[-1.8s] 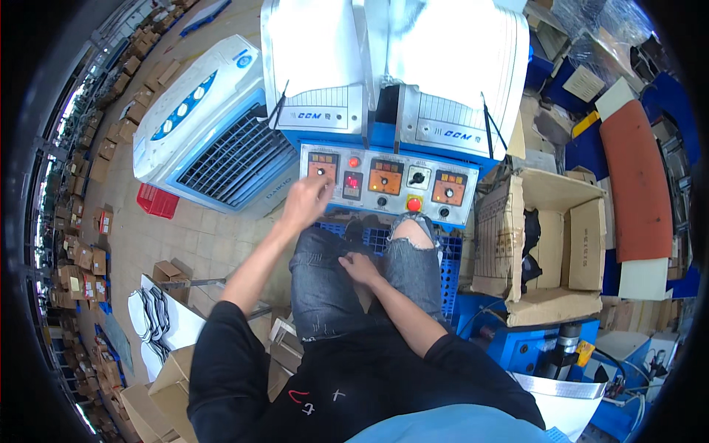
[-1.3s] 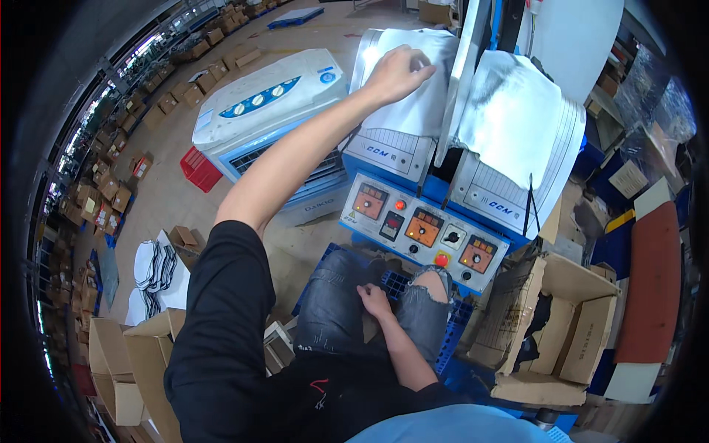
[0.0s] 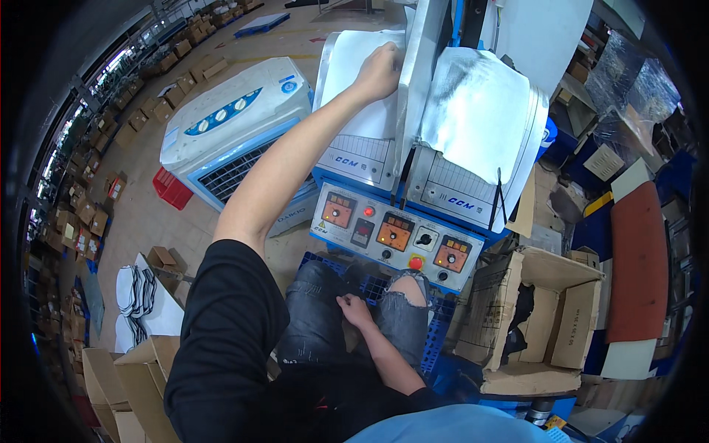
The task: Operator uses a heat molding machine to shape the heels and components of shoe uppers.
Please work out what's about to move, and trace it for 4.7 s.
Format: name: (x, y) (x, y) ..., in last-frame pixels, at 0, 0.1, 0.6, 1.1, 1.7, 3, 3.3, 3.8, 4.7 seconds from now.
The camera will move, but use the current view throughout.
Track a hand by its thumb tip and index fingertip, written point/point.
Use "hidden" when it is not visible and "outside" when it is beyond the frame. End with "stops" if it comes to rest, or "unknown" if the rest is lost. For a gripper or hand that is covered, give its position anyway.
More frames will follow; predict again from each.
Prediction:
single black shoe upper with white lining: hidden hidden (369, 134) (358, 283) (338, 280) (331, 285) (330, 286) (334, 282) hidden
stack of black shoe uppers with white lining: hidden hidden hidden hidden hidden hidden hidden (303, 199) (349, 282)
left hand: (409, 69)/(404, 68) (408, 73)/(402, 72) (378, 140)/(366, 145) (350, 305)/(348, 311) (287, 235)/(288, 249) (326, 162)/(331, 153) (317, 166)/(321, 158) (302, 209)/(298, 202) (339, 307)/(345, 299)
right hand: (340, 297)/(345, 300) (341, 298)/(346, 301) (339, 296)/(344, 300) (380, 273)/(364, 268) (353, 284)/(345, 278) (321, 283)/(316, 274) (322, 284)/(317, 276) (343, 283)/(337, 274) unknown

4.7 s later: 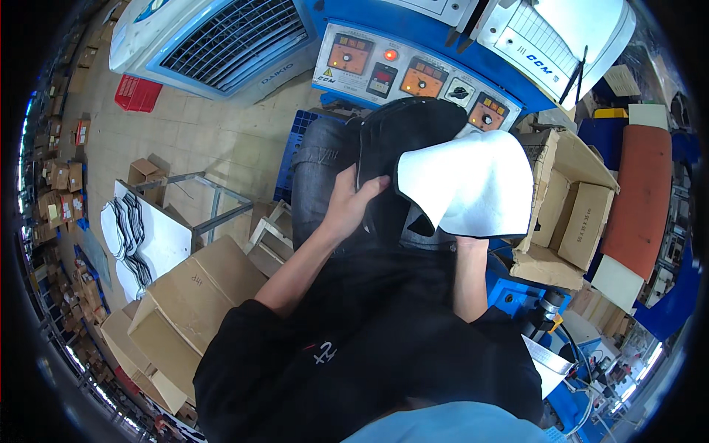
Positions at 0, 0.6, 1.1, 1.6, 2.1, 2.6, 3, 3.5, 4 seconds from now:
single black shoe upper with white lining: hidden hidden hidden (497, 184) (500, 185) (503, 186) (513, 186) (513, 176) (498, 168)
stack of black shoe uppers with white lining: (393, 144) (400, 150) (401, 141) (400, 146) (407, 154) stops
left hand: (384, 179)/(385, 166) (365, 171)/(388, 151) (380, 181)/(373, 133) (393, 194)/(373, 135) (379, 183)/(378, 138) (380, 181)/(378, 137) (390, 190)/(375, 138) unknown

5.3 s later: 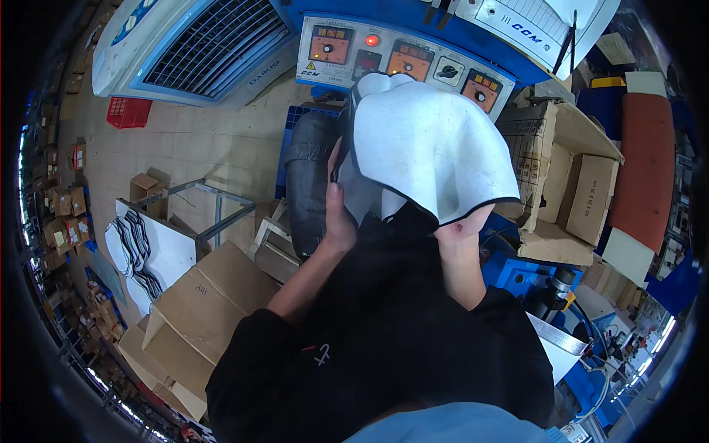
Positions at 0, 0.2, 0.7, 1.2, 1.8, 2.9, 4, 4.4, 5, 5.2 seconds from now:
single black shoe upper with white lining: (432, 150) (429, 153) (381, 151) (381, 144) (406, 139) (385, 159) hidden hidden hidden hidden
stack of black shoe uppers with white lining: (357, 177) (391, 205) (364, 207) (351, 191) (351, 159) (356, 188) (335, 167) (355, 163) (374, 163) (374, 158)
left hand: (337, 180)/(346, 141) (356, 197)/(360, 154) (348, 197)/(354, 168) (337, 194)/(351, 163) (312, 177)/(341, 149) (316, 157)/(358, 145) (322, 135)/(353, 123) (301, 139)/(345, 131) (348, 150)/(391, 141) (333, 150)/(387, 135)
right hand: (501, 174)/(463, 134) (494, 171)/(458, 133) (431, 161)/(420, 138) (414, 179)/(423, 187) (415, 192)/(433, 201) (416, 191)/(420, 188) (380, 215)/(376, 177) (396, 206)/(402, 173) (384, 202)/(383, 172) (362, 223)/(356, 188)

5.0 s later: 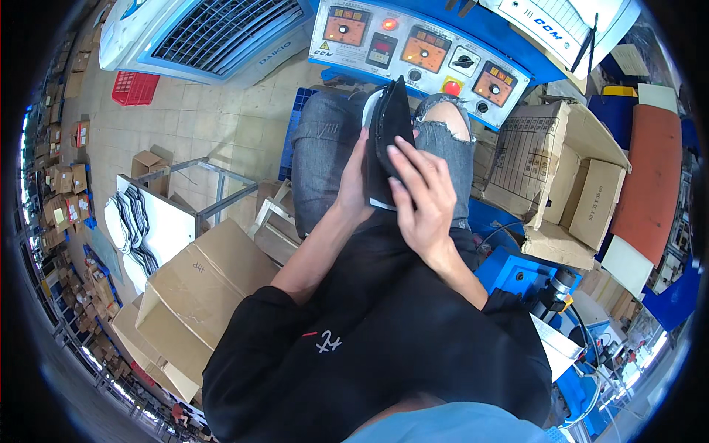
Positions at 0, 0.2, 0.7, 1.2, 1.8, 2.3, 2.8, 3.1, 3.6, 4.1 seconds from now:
stack of black shoe uppers with white lining: (388, 142) (389, 136) (392, 150) (400, 135) (447, 154) (459, 118) (631, 292) (629, 269) (71, 324) (121, 351)
left hand: (361, 127)/(406, 122) (346, 125)/(402, 115) (355, 110)/(385, 113) (373, 128)/(387, 116) (394, 178)/(402, 132) (403, 148)/(408, 108) (538, 267)/(590, 143) (556, 227)/(598, 128) (100, 275)/(65, 227) (116, 348)/(102, 347)
right hand: (395, 183)/(397, 151) (371, 203)/(368, 165) (403, 185)/(421, 172) (394, 160)/(402, 135) (505, 131)/(510, 112) (479, 168)/(485, 109) (501, 200)/(531, 120) (496, 168)/(530, 86) (335, 99)/(332, 98) (373, 66)/(372, 70)

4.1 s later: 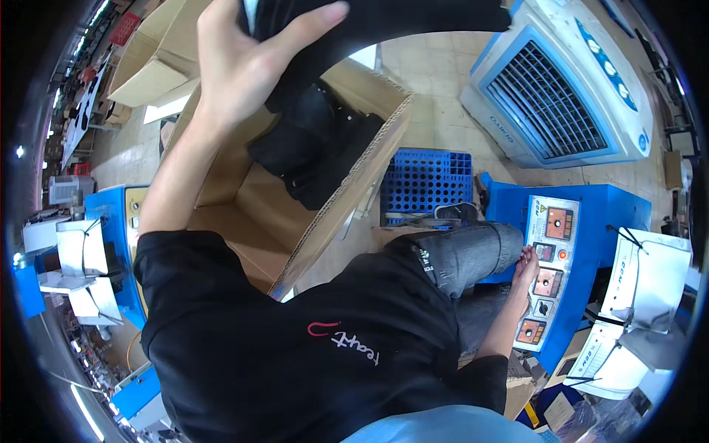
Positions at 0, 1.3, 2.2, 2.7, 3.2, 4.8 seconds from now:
stack of black shoe uppers with white lining: (343, 28) (296, 120) (345, 139) stops
left hand: (341, 11)/outside (303, 155)/(305, 149) (323, 132)/(308, 112) (340, 111)/(323, 92) (346, 106)/(337, 91) (337, 135)/(310, 123)
right hand: (534, 247)/(529, 245) (520, 255)/(515, 251) stops

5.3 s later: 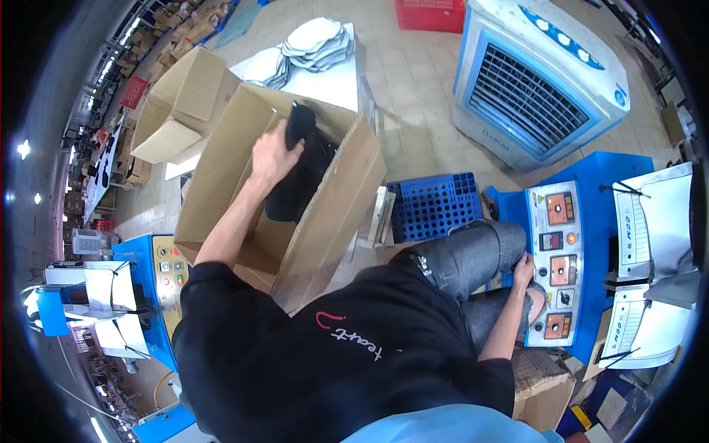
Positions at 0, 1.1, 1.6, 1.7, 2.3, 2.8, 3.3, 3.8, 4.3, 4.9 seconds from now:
stack of black shoe uppers with white lining: (294, 161) (632, 257) (607, 275) (602, 271) (593, 285) (597, 272) (595, 262) (597, 256) (600, 271) (613, 340)
left hand: (302, 143)/(287, 130) (633, 255)/(675, 207) (624, 273)/(637, 210) (615, 260)/(620, 207) (601, 259)/(603, 247) (585, 284)/(590, 251) (596, 266)/(600, 233) (578, 269)/(575, 260) (571, 277)/(576, 258) (641, 289)/(626, 296)
right hand: (527, 253)/(524, 253) (557, 294)/(601, 288) (560, 325)/(597, 311) (556, 328)/(590, 308) (588, 304)/(592, 293) (603, 287)/(609, 273) (604, 274)/(610, 262) (607, 270)/(607, 264) (614, 282)/(626, 278) (625, 351)/(647, 367)

